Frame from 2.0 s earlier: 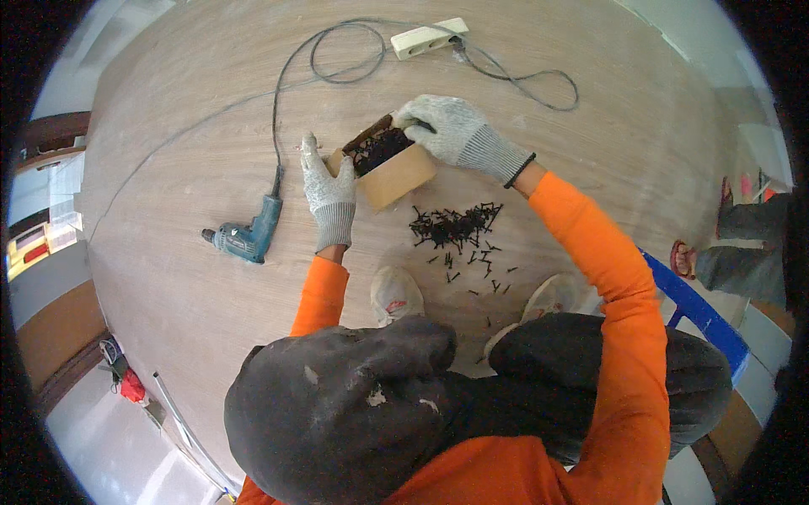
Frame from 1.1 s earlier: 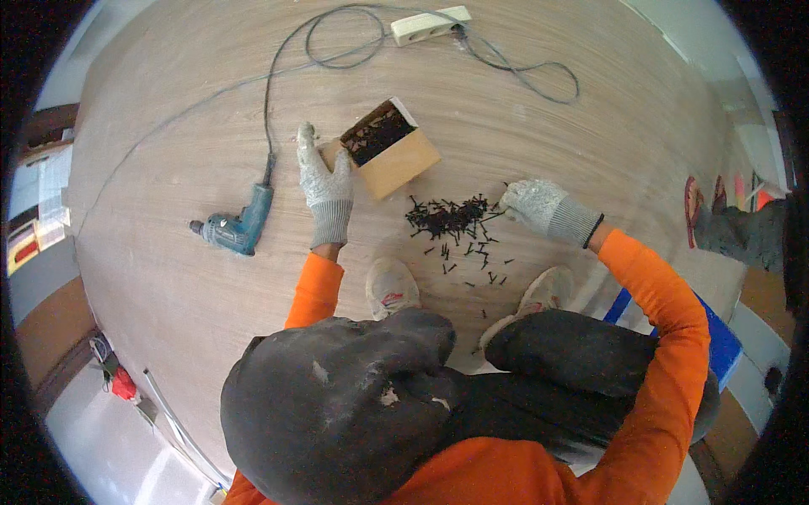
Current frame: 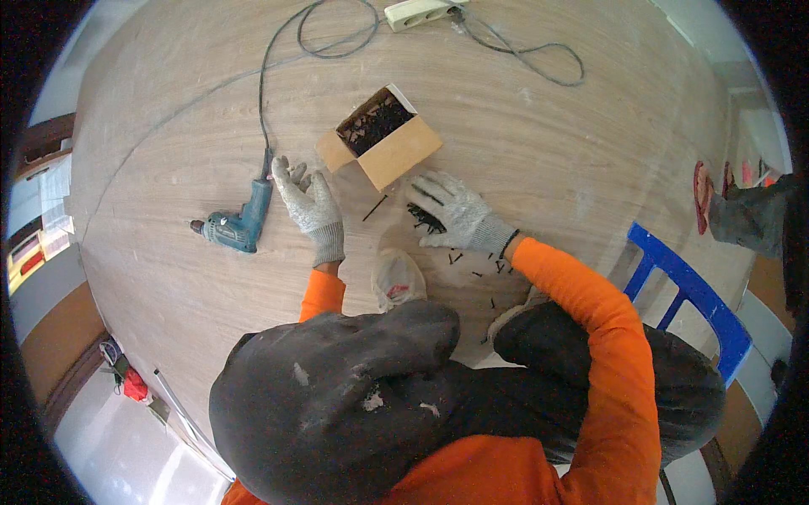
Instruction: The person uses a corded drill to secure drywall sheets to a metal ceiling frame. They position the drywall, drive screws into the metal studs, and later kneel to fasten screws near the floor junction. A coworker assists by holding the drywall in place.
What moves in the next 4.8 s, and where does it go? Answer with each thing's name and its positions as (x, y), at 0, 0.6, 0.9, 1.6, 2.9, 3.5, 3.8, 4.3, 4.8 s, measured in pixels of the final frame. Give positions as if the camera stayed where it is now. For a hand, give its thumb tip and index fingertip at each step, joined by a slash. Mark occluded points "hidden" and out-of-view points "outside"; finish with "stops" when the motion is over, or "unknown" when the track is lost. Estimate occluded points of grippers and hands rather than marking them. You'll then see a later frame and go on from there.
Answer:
bunch of black screws: (427, 218) (431, 214) (432, 182) (446, 213) (446, 213) (446, 213) (446, 213) (446, 213) (427, 225)
left hand: (317, 175)/(276, 157) (317, 170)/(276, 153) (321, 159)/(279, 143) (324, 151)/(285, 132) (295, 175)/(263, 159) (290, 158)/(258, 143) (298, 165)/(265, 148) (316, 178)/(283, 162) (319, 175)/(287, 161)
right hand: (426, 237)/(417, 193) (417, 220)/(423, 212) (396, 195)/(404, 191) (363, 110)/(352, 102) (489, 312)/(481, 306) (469, 345)/(466, 340) (488, 287)/(478, 279) (487, 281)/(494, 223) (416, 242)/(417, 189)

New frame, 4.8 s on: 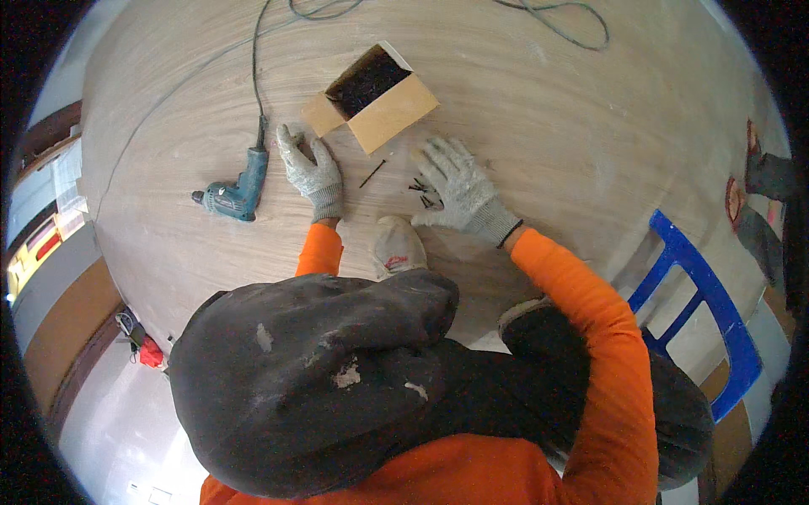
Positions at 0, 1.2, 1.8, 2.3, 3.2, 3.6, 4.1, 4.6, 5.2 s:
bunch of black screws: (427, 193) (313, 103) (456, 197) (456, 197) (456, 197) (456, 197) (456, 197) (456, 197) (489, 179)
right hand: (417, 211)/(418, 153) (325, 92)/(333, 75) (456, 195)/(466, 144) (462, 208)/(440, 189) (362, 93)/(347, 77) (466, 157)/(455, 123) (497, 207)/(481, 191) (447, 115)/(453, 105) (495, 181)/(477, 155)

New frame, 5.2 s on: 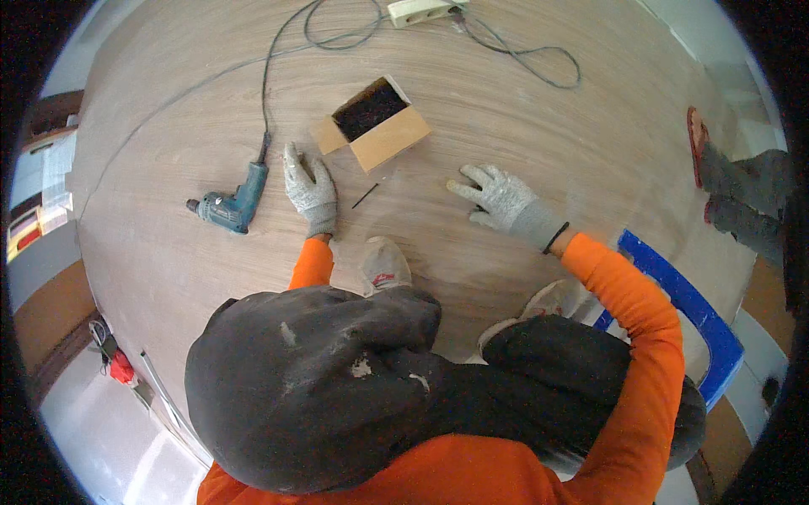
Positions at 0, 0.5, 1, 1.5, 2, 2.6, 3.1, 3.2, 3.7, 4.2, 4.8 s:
open cardboard box of screws: (378, 124) (378, 124) (378, 124) (378, 124) (378, 124) (468, 90) (645, 92) (691, 65) (691, 65) hidden hidden
teal corded drill: (230, 208) (230, 208) (230, 208) (230, 208) (231, 209) (235, 207) (130, 183) (98, 142) hidden hidden hidden
white power strip: (425, 10) (425, 10) (425, 10) (425, 10) (425, 10) (425, 10) (425, 10) (425, 10) (350, 11) (263, 52) (263, 52)
left hand: (315, 159)/(290, 143) (314, 162)/(287, 146) (312, 162)/(287, 145) (308, 152)/(272, 141) (227, 200)/(192, 218) (224, 196)/(196, 229) (115, 174)/(97, 191) (88, 133)/(67, 160) unknown
right hand: (475, 207)/(459, 183) (478, 201)/(474, 194) (368, 108)/(362, 91) (472, 201)/(477, 191) (380, 104)/(390, 63) (481, 77)/(497, 77) (649, 108)/(667, 121) (636, 74)/(664, 77) (363, 25)/(379, 14) outside unknown

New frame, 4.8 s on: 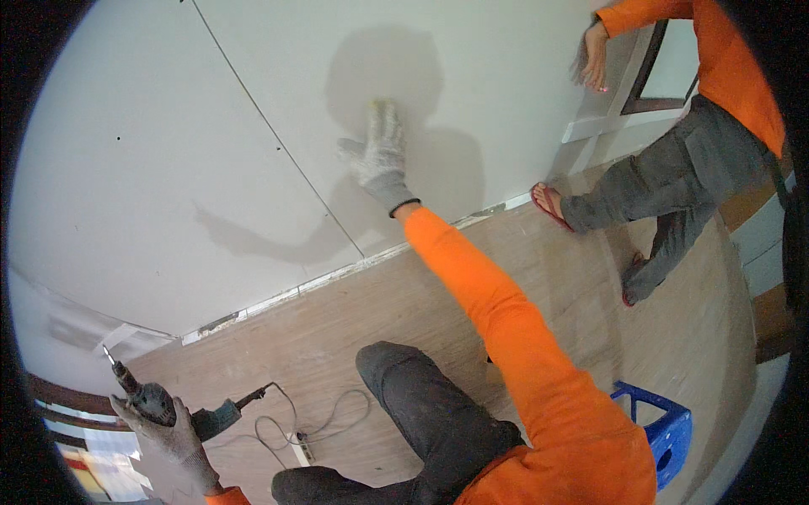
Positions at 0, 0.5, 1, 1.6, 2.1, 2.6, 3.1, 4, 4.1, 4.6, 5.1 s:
teal corded drill: (163, 408) (155, 395) (214, 362) (238, 366) (233, 354) (270, 371) (280, 374) (285, 376) (278, 380) (283, 376) (295, 349)
left hand: (170, 407)/(112, 396) (164, 386)/(109, 387) (248, 355)/(186, 350) (283, 367)/(230, 362) (287, 372)/(236, 368) (305, 370)/(255, 361) (308, 379)/(255, 370) (308, 372)/(256, 367) (302, 377)/(253, 374) (299, 376)/(254, 369) (308, 349)/(269, 345)
right hand: (340, 149)/(380, 100) (338, 153)/(364, 104) (321, 149)/(371, 104) (308, 145)/(340, 108) (299, 146)/(296, 110) (326, 196)/(330, 157) (475, 303)/(481, 294) (336, 181)/(345, 181) (323, 191)/(332, 190) (324, 192)/(334, 194) (503, 183)/(501, 184)

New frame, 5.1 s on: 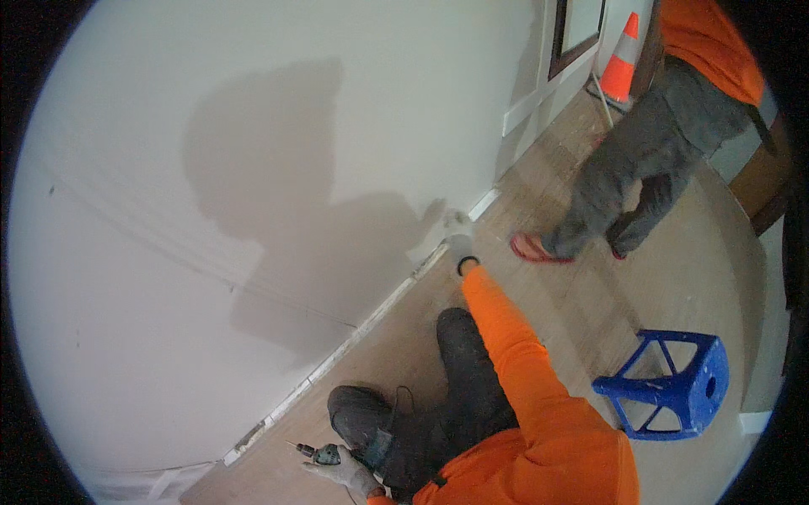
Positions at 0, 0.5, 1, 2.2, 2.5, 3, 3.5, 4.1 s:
teal corded drill: (331, 456) (321, 448) hidden (332, 453) (334, 466) (330, 481) stops
left hand: (342, 449)/(307, 459) (327, 429)/(307, 438) (322, 416)/(315, 419) (337, 446)/(306, 459) (342, 458)/(307, 473) (339, 473)/(302, 486) (337, 474)/(302, 485) (345, 472)/(308, 487)
right hand: (447, 211)/(445, 211) (493, 157)/(493, 155) (492, 150)/(494, 152) (465, 332)/(465, 327) (526, 354)/(530, 353) (519, 360)/(524, 355) (525, 361)/(533, 352) (519, 359)/(528, 350)

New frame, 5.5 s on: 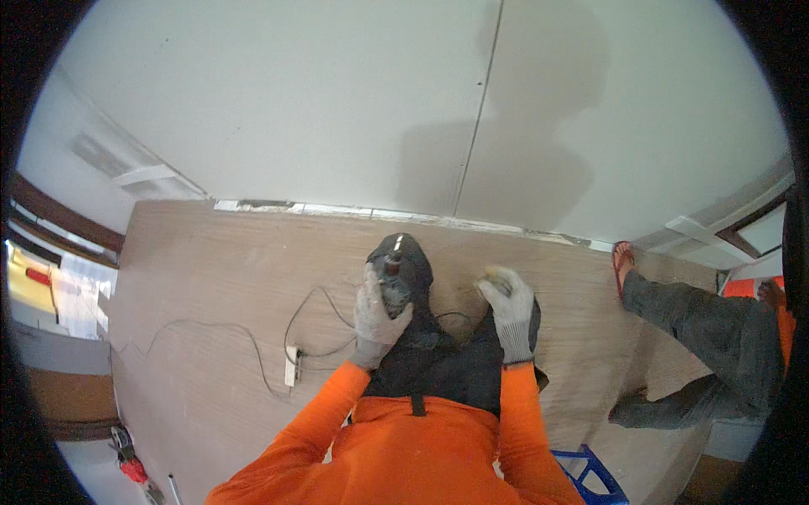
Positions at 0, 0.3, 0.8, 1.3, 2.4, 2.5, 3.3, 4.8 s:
teal corded drill: (396, 293) (398, 292) (398, 293) (397, 292) (460, 204) (469, 197) (518, 202) (507, 190)
single black screw: hidden (425, 225) (406, 225) (403, 226) (474, 110) (488, 102) (520, 96) (514, 99)
left hand: (408, 307)/(368, 268) (410, 305)/(375, 269) (410, 304)/(377, 269) (409, 304)/(375, 268) (484, 218)/(422, 156) (490, 214)/(427, 150) (543, 19)/outside (545, 29)/outside
right hand: (484, 284)/(488, 273) (424, 236)/(428, 222) (409, 232)/(410, 220) (404, 235)/(406, 218) (444, 274)/(477, 240) (448, 270)/(484, 237) (498, 240)/(541, 210) (483, 219)/(534, 195)

